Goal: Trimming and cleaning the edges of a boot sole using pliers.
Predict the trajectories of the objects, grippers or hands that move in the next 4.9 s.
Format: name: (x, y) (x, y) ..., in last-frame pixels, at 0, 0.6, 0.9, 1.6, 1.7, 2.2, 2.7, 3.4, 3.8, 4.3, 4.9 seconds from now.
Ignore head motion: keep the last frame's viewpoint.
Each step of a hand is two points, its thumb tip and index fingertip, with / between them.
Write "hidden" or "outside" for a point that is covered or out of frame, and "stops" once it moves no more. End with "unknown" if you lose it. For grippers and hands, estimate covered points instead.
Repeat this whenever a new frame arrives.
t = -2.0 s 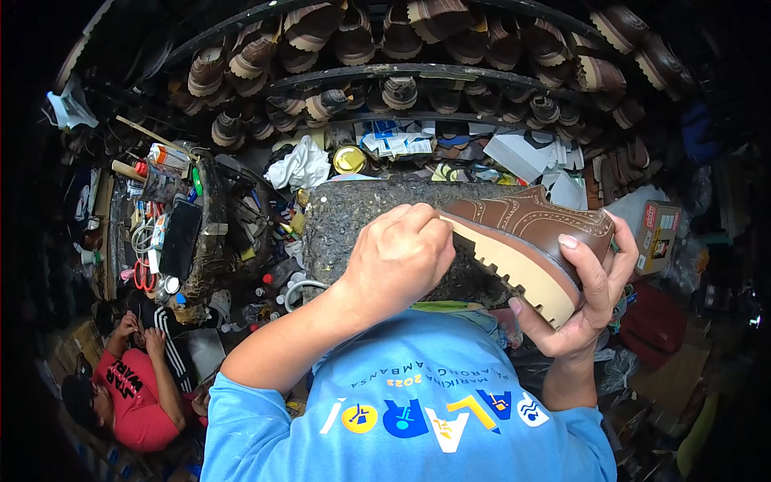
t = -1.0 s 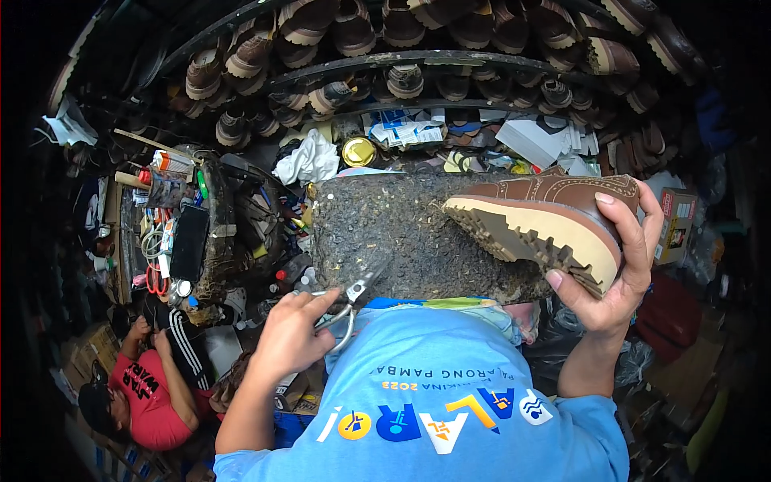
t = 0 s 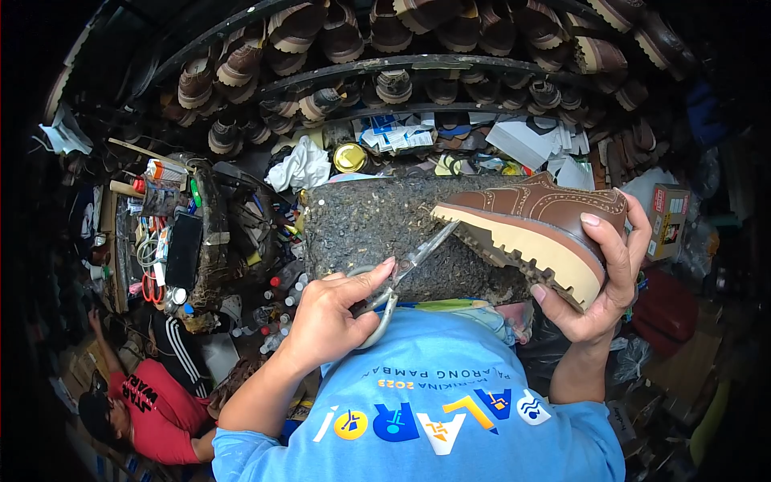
metal scissors with grey loop handles: (395, 278) (394, 279) (378, 273) (402, 263) (397, 264) (389, 260) (320, 282) stops
left hand: (368, 314)/(391, 262) (365, 317)/(388, 266) (357, 310)/(374, 263) (369, 297)/(397, 248) (370, 300)/(396, 249) (351, 290)/(385, 242) (413, 268)/(414, 251) (410, 198)/(401, 197) (454, 226)/(456, 213) (454, 228)/(454, 221) (439, 219)/(442, 211)
right hand: (540, 290)/(583, 220) (538, 291)/(581, 226) (542, 291)/(587, 224) (557, 285)/(601, 214) (555, 286)/(599, 215) (553, 289)/(602, 219) (544, 307)/(593, 239) (536, 307)/(584, 244) (558, 286)/(604, 217) (555, 286)/(603, 217) (549, 290)/(598, 223)

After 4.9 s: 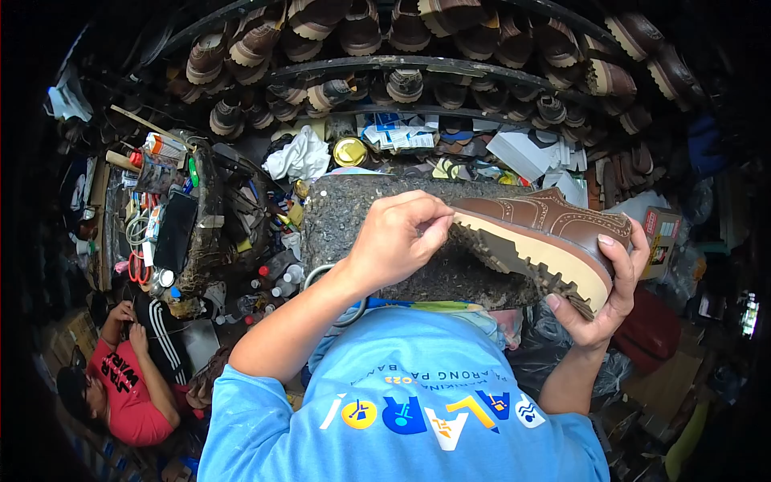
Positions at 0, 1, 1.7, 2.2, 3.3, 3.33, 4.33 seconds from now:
metal scissors with grey loop handles: (337, 293) (337, 293) (352, 268) (402, 267) (373, 259) (365, 257) (355, 271)
left hand: (447, 222)/(450, 214) (330, 278)/(328, 270) (307, 298)/(328, 255) (362, 302)/(391, 255) (326, 300)/(364, 250) (323, 300)/(359, 249) (403, 201)/(391, 198)
right hand: (549, 299)/(600, 240) (551, 305)/(603, 241) (585, 281)/(611, 218) (565, 299)/(606, 234) (560, 304)/(602, 242) (561, 304)/(602, 242) (547, 313)/(586, 257)

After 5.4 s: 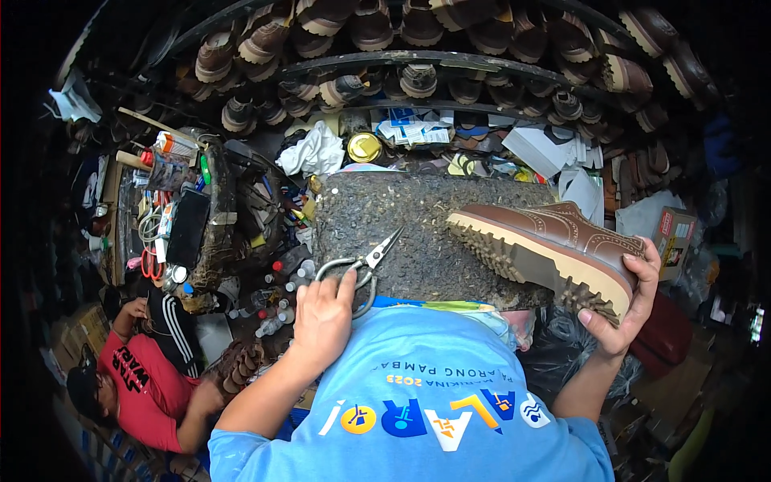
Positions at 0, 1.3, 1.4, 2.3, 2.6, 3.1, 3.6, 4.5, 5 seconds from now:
metal scissors with grey loop handles: (365, 266) (407, 267) (408, 269) (390, 254) (390, 254) (390, 254) (390, 254) (374, 267) (368, 276)
left hand: (342, 305)/(348, 276) (356, 289)/(394, 241) (361, 302)/(401, 254) (388, 289)/(394, 270) (459, 248)/(456, 240) (421, 212)/(413, 207) (455, 238)/(456, 228) (347, 303)/(355, 271) (335, 315)/(352, 275)
right hand: (581, 317)/(626, 258) (578, 321)/(624, 266) (578, 322)/(624, 267) (574, 322)/(620, 272) (568, 326)/(614, 281) (570, 323)/(615, 278) (577, 321)/(624, 269) (584, 320)/(629, 265) (574, 317)/(612, 258)

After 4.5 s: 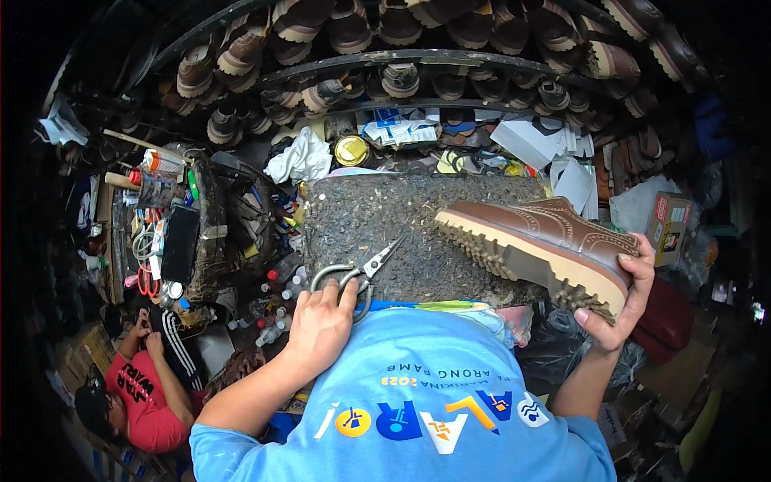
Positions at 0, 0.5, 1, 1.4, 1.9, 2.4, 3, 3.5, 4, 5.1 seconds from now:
brown leather brogue shoe with tan lug sole: (541, 249) (529, 249) (529, 248) (529, 248) (528, 248) (528, 248) (527, 250) (526, 251) (524, 259) (530, 259)
metal scissors with grey loop handles: (365, 272) (360, 282) (391, 279) (394, 277) (386, 271) (395, 277) (392, 284) (369, 269) (357, 303) (357, 303)
left hand: (340, 309)/(347, 277) (330, 321)/(344, 281) (357, 316)/(381, 266) (362, 314)/(385, 262) (350, 308)/(376, 260) (357, 318)/(385, 268) (352, 319)/(383, 273) (349, 312)/(360, 269) (431, 261)/(430, 253) (431, 236)/(424, 234)
right hand: (579, 316)/(623, 257) (569, 312)/(606, 251) (566, 315)/(598, 251) (566, 315)/(598, 252) (567, 315)/(598, 253) (565, 318)/(597, 257) (563, 320)/(595, 261) (562, 323)/(594, 265) (552, 331)/(585, 281) (558, 327)/(593, 277)

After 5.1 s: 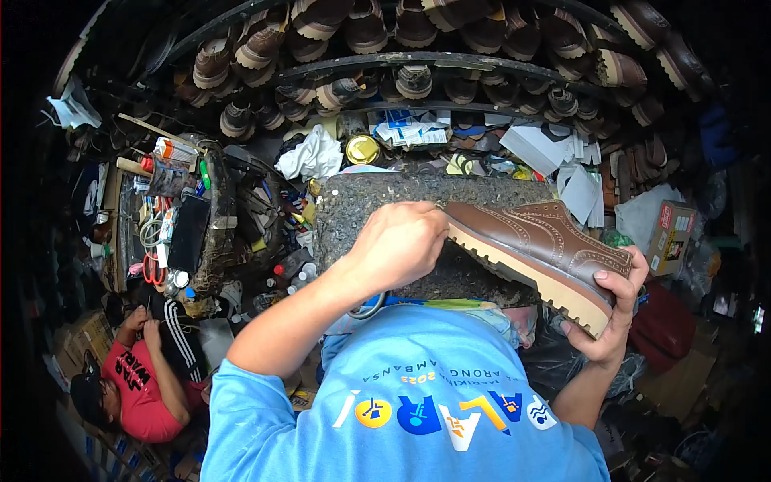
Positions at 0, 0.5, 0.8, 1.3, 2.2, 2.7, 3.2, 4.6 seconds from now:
metal scissors with grey loop handles: (369, 304) (369, 304) (369, 304) (369, 304) (369, 304) (369, 304) (369, 262) (387, 267)
left hand: (442, 232)/(435, 230) (430, 225)/(431, 217) (452, 230)/(452, 221) (447, 225)/(450, 219) (443, 222)/(446, 214) (444, 231)/(429, 228) (345, 305)/(349, 253) (358, 300)/(376, 258)
right hand: (564, 327)/(599, 276) (573, 319)/(608, 265) (574, 317)/(609, 261) (573, 318)/(608, 265) (578, 312)/(608, 257) (573, 316)/(606, 263) (574, 317)/(607, 264) (574, 314)/(594, 270)

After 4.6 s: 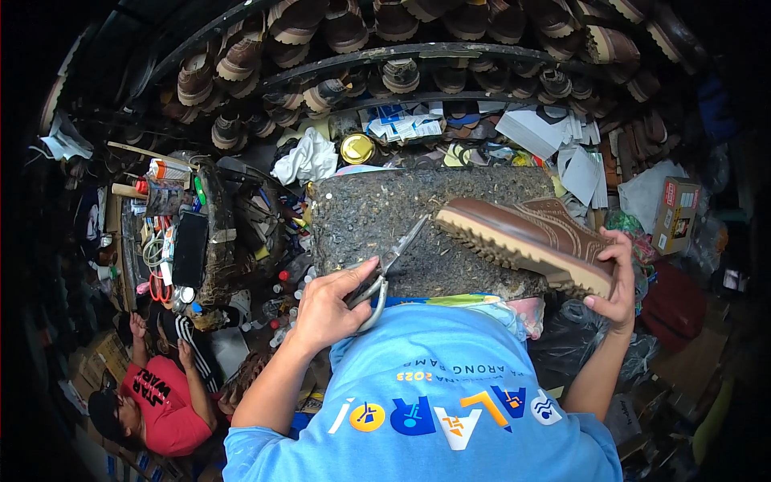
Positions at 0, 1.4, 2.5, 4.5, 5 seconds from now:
brown leather brogue shoe with tan lug sole: (530, 241) (521, 290) (504, 268) (508, 256) (507, 255)
metal scissors with grey loop handles: (384, 270) (389, 275) (385, 262) (330, 281) (330, 281)
left hand: (361, 302)/(375, 259) (333, 288)/(387, 260) (338, 285)/(377, 248) (435, 251)/(429, 246) (426, 243)/(427, 237)
right hand: (580, 303)/(599, 256) (543, 304)/(470, 244) (506, 288)/(480, 204) (490, 277)/(463, 213) (494, 278)/(466, 212)

